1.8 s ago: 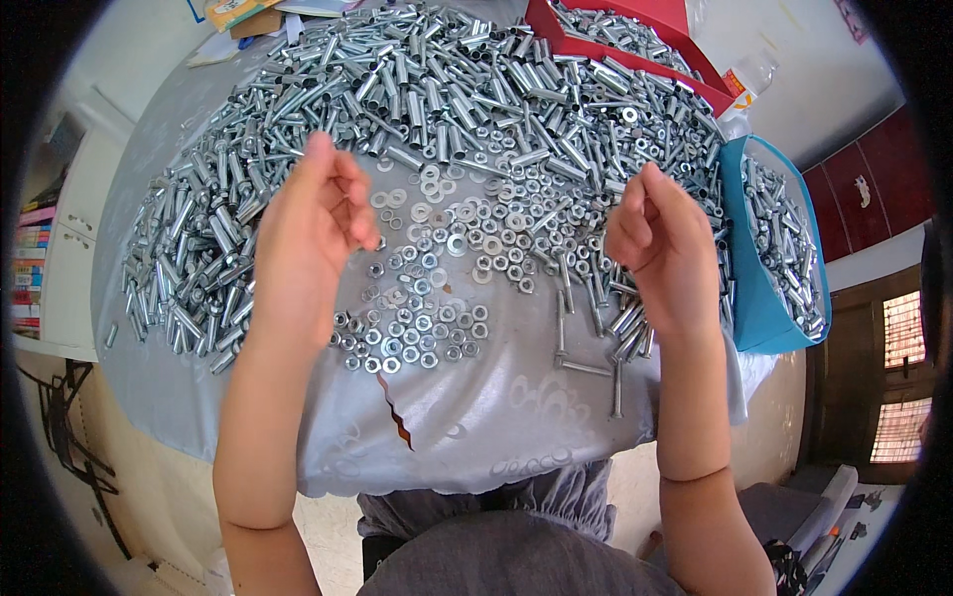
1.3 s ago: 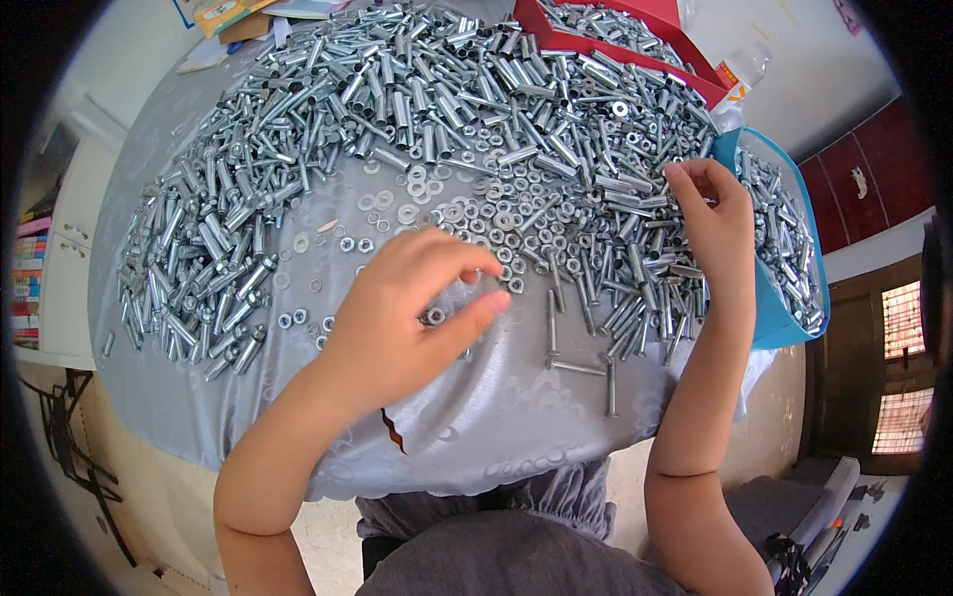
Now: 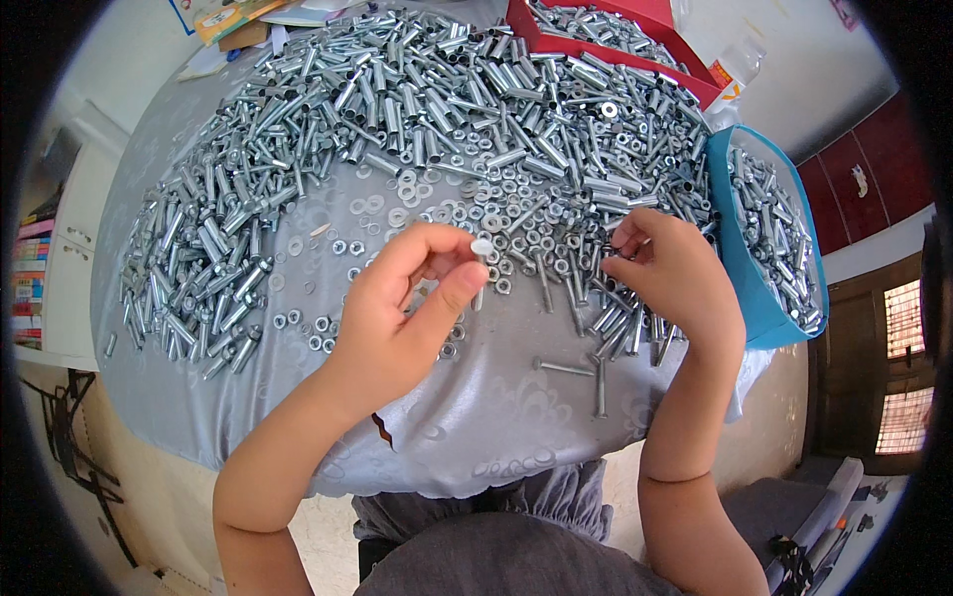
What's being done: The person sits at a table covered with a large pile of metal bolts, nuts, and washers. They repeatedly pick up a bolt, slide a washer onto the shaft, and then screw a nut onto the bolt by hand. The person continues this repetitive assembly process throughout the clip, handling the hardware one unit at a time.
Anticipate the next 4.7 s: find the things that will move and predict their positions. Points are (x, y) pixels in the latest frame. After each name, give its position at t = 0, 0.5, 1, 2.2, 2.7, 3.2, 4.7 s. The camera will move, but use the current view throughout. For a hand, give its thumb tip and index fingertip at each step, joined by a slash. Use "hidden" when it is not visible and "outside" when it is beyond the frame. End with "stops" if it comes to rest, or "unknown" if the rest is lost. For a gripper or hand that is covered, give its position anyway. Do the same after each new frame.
silver threaded bolt: (479, 271) (471, 256) (466, 242) (466, 248) (476, 279) (375, 206) (342, 192)
silver metal sleeve: hidden (592, 238) (536, 230) (512, 236) (442, 289) (354, 216) (343, 199)
left hand: (481, 279)/(475, 262) (454, 249)/(451, 224) (437, 237)/(429, 216) (465, 277)/(442, 245) (485, 285)/(457, 287) (312, 185)/(349, 240) (305, 180)/(324, 250)
right hand: (617, 265)/(630, 250) (605, 206)/(602, 173) (575, 209)/(559, 187) (549, 221)/(531, 212) (504, 276)/(514, 251) (473, 309)/(468, 287) (518, 296)/(500, 276)

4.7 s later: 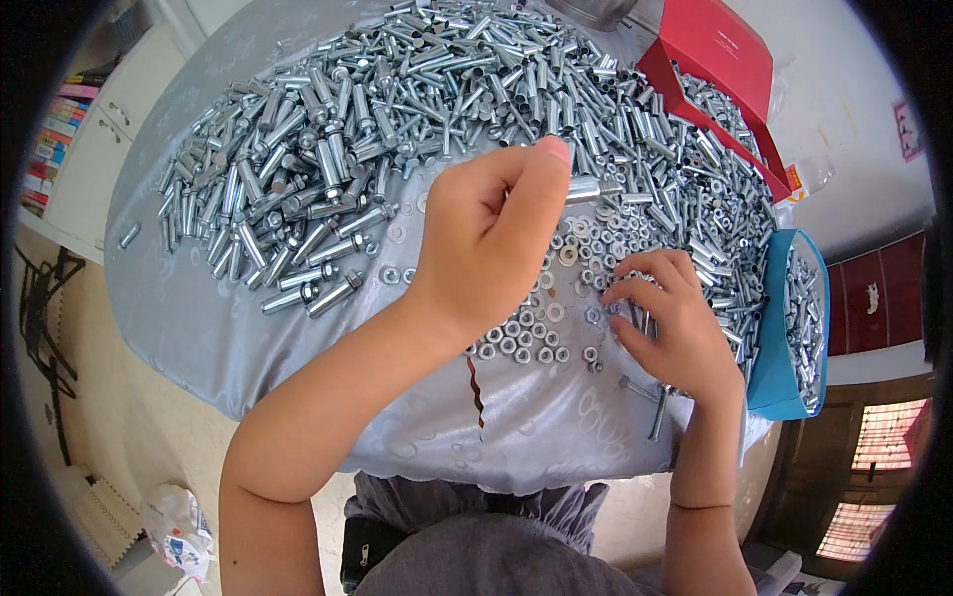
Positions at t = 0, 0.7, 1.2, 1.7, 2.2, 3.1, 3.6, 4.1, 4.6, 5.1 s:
silver threaded bolt: (610, 188) (614, 205) (620, 235) (628, 292) (624, 271) (616, 233) (616, 240) (616, 260) (615, 295) (618, 296)
silver metal sleeve: (582, 189) (588, 207) (592, 232) (607, 285) (614, 302) (582, 226) (584, 234) (588, 251) (592, 284) (594, 286)
flat metal washer: hidden hidden (591, 310) (634, 295) (642, 313) (605, 230) (604, 238) (605, 256) (607, 291) (610, 292)
left hand: (552, 153)/(528, 224) (560, 166)/(530, 236) (571, 187)/(537, 258) (599, 237)/(549, 292) (614, 252)/(563, 307) (573, 181)/(530, 247) (578, 187)/(532, 250) (585, 208)/(544, 268) (595, 236)/(541, 291) (594, 237)/(546, 296)
right hand: (626, 319)/(620, 298) (571, 328)/(570, 318) (600, 315)/(607, 297) (639, 297)/(640, 273) (651, 307)/(635, 278) (570, 334)/(561, 317) (582, 330)/(584, 318) (625, 301)/(633, 282) (632, 302)/(636, 279) (620, 312)/(634, 285)

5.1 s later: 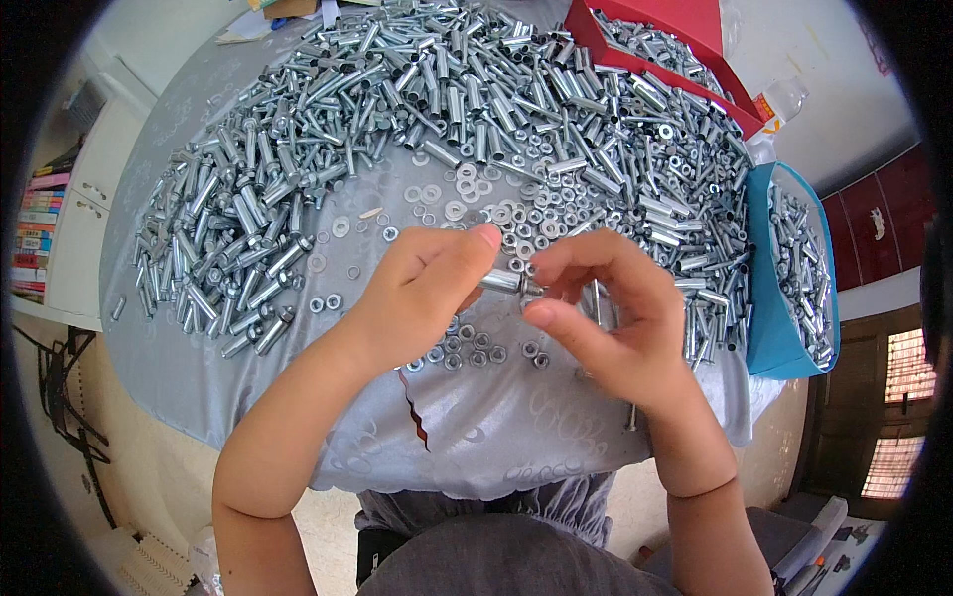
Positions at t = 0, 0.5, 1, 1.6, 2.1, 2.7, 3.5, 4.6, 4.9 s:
silver threaded bolt: (533, 286) (522, 267) (524, 271) hidden hidden hidden hidden hidden hidden
silver metal sleeve: (502, 280) (489, 262) (498, 266) (510, 281) (513, 289) (517, 295) (524, 303) (536, 290) (523, 296)
flat metal washer: (523, 283) (510, 265) (519, 271) (528, 284) (534, 295) (535, 298) (542, 305) (553, 292) (443, 216)
small spring washer: (529, 285) (514, 267) (523, 271) (534, 286) hidden hidden hidden hidden hidden
silver hex nut: (523, 298) (523, 294) (535, 273) (543, 287) (545, 296) (547, 299) (551, 306) (562, 293) (454, 216)
left hand: (489, 227)/(452, 301) (479, 213)/(448, 288) (479, 213)/(457, 292) (492, 237)/(465, 301) (497, 245)/(465, 308) (501, 247)/(465, 313) (509, 255)/(474, 314) (522, 261)/(501, 294) (515, 267)/(480, 297)
right hand: (533, 305)/(545, 272) (539, 309)/(528, 283) (544, 294)/(550, 250) (559, 295)/(552, 269) (535, 335)/(536, 278) (535, 336)/(539, 292) (537, 343)/(544, 293) (537, 318)/(544, 299) (539, 299)/(541, 318)

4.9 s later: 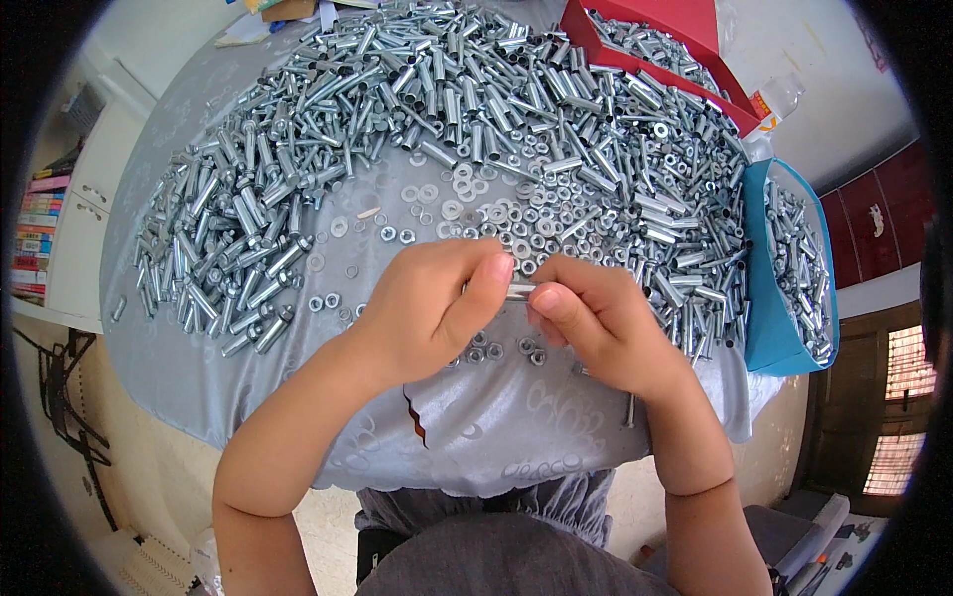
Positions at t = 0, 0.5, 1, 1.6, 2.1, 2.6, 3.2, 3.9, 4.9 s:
silver metal sleeve: (518, 292) (249, 132) hidden hidden hidden hidden hidden hidden hidden
flat metal washer: (439, 214) (254, 106) hidden hidden hidden hidden hidden hidden hidden
silver hex nut: (448, 213) (256, 98) hidden hidden hidden hidden hidden hidden hidden
silver threaded bolt: hidden hidden hidden hidden hidden (545, 277) (550, 294) (515, 233) (541, 271)
silver metal sleeve: hidden hidden hidden hidden hidden hidden (646, 262) (589, 236) (521, 273)
left hand: (509, 263)/(476, 294) (224, 125)/(275, 156) (469, 218)/(454, 207) (532, 276)/(538, 249) (544, 290)/(564, 258) (531, 294)/(526, 270) (534, 301)/(523, 282) (483, 223)/(483, 214) (518, 242)/(503, 301)
right hand: (534, 295)/(537, 315) (624, 198)/(614, 239) (686, 182)/(684, 187) (683, 230)/(680, 219) (659, 283)/(676, 271) (652, 317)/(662, 279) (650, 238)/(654, 230) (602, 252)/(600, 206) (557, 278)/(565, 263)

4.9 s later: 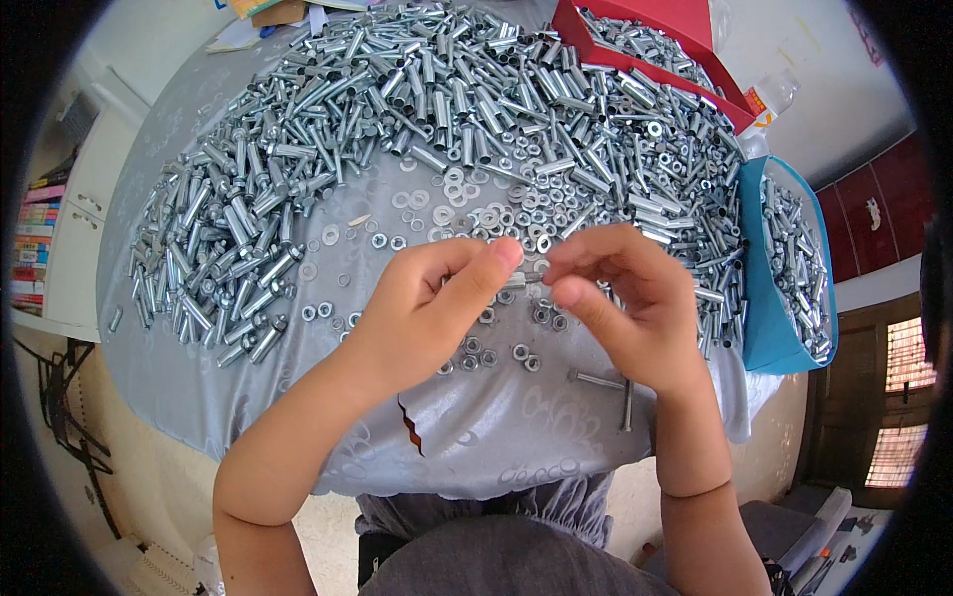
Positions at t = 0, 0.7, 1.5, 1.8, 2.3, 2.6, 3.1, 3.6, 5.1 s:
silver threaded bolt: (533, 277) (504, 253) (513, 249) (519, 258) (517, 265) (522, 277) stops
silver metal sleeve: (512, 280) (473, 253) (479, 251) (487, 259) (485, 264) (494, 276) (497, 272) (484, 273) (491, 278)
flat metal washer: hidden hidden hidden hidden (541, 269) (540, 279) (521, 272) (506, 276) (513, 282)
left hand: (508, 249)/(495, 308) (455, 217)/(444, 283) (455, 213)/(445, 270) (466, 223)/(448, 281) (463, 221)/(446, 289) (472, 230)/(465, 293) (474, 227)/(458, 295) (470, 216)/(468, 286) (483, 229)/(460, 293)
right hand: (549, 285)/(557, 269) (562, 281)/(571, 269) (560, 276)/(563, 259) (557, 279)/(564, 267) (546, 285)/(550, 269) (540, 284)/(545, 261) (531, 287)/(532, 272) (598, 262)/(599, 243) (542, 295)/(548, 276)

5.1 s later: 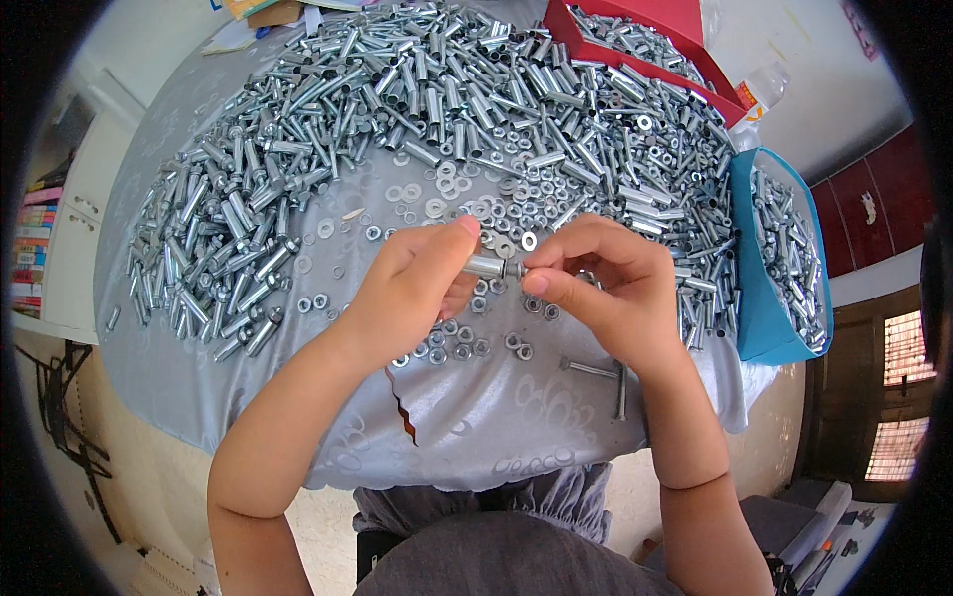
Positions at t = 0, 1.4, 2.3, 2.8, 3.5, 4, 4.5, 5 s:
silver metal sleeve: (482, 267) (489, 271) (494, 262) (491, 263) (499, 281) stops
flat metal washer: (503, 270) (511, 276) (515, 262) (513, 262) (521, 285) stops
small spring washer: (523, 271) (515, 277) (519, 263) (517, 263) (525, 286) (526, 289) (527, 291) hidden
silver hex nut: (512, 341) (534, 278) (527, 263) (527, 264) (534, 287) stops
left hand: (473, 219)/(452, 282) (471, 223)/(455, 291) (467, 221)/(460, 288) (461, 223)/(450, 288) (474, 237)/(459, 298) (482, 241)/(464, 300) stops
right hand: (532, 282)/(538, 263) (537, 296)/(550, 258) (529, 272)/(526, 251) (528, 280)/(532, 249) (515, 299)/(531, 298) (518, 320)/(533, 292) (527, 299)/(536, 272) (536, 305)/(540, 275)

